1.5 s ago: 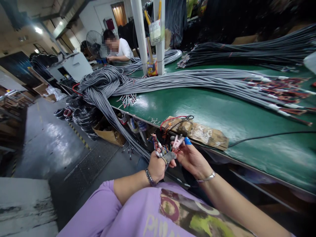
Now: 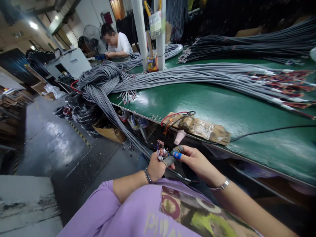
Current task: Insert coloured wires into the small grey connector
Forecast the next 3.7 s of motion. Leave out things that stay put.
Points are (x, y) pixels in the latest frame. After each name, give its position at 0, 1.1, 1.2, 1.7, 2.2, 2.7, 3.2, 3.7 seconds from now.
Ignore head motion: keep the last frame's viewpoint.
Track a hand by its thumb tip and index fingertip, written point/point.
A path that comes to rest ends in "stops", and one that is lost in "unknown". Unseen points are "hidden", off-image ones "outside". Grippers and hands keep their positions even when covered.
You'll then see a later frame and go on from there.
bundle of grey cables with coloured wire ends: (161, 151) (163, 149) (159, 147) (161, 142) (163, 141) (161, 143) (160, 144) (163, 143)
left hand: (176, 158)/(173, 166) (179, 157)/(176, 165) (175, 152)/(173, 160) (178, 148)/(177, 156) (180, 147)/(178, 155) (178, 150)/(177, 158) (178, 147)/(177, 157) (181, 147)/(179, 157)
right hand: (173, 154)/(174, 158) (173, 153)/(175, 156) (181, 147)/(178, 150) (183, 134)/(179, 144) unknown

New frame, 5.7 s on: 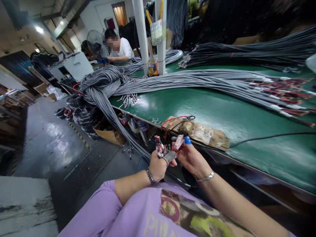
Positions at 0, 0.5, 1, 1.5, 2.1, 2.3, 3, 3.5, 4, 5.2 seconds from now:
bundle of grey cables with coloured wire ends: (160, 148) (158, 152) (155, 153) (154, 147) (156, 148) (153, 150) (159, 155) (163, 160) (161, 158) (155, 166)
left hand: (176, 151)/(174, 161) (174, 155)/(172, 162) (174, 162)/(173, 158) (174, 154)/(173, 150) (175, 156)/(173, 153) (172, 157)/(170, 155) (177, 165)/(171, 166) (179, 171)/(173, 172) (176, 169)/(170, 173) (170, 170)/(171, 170)

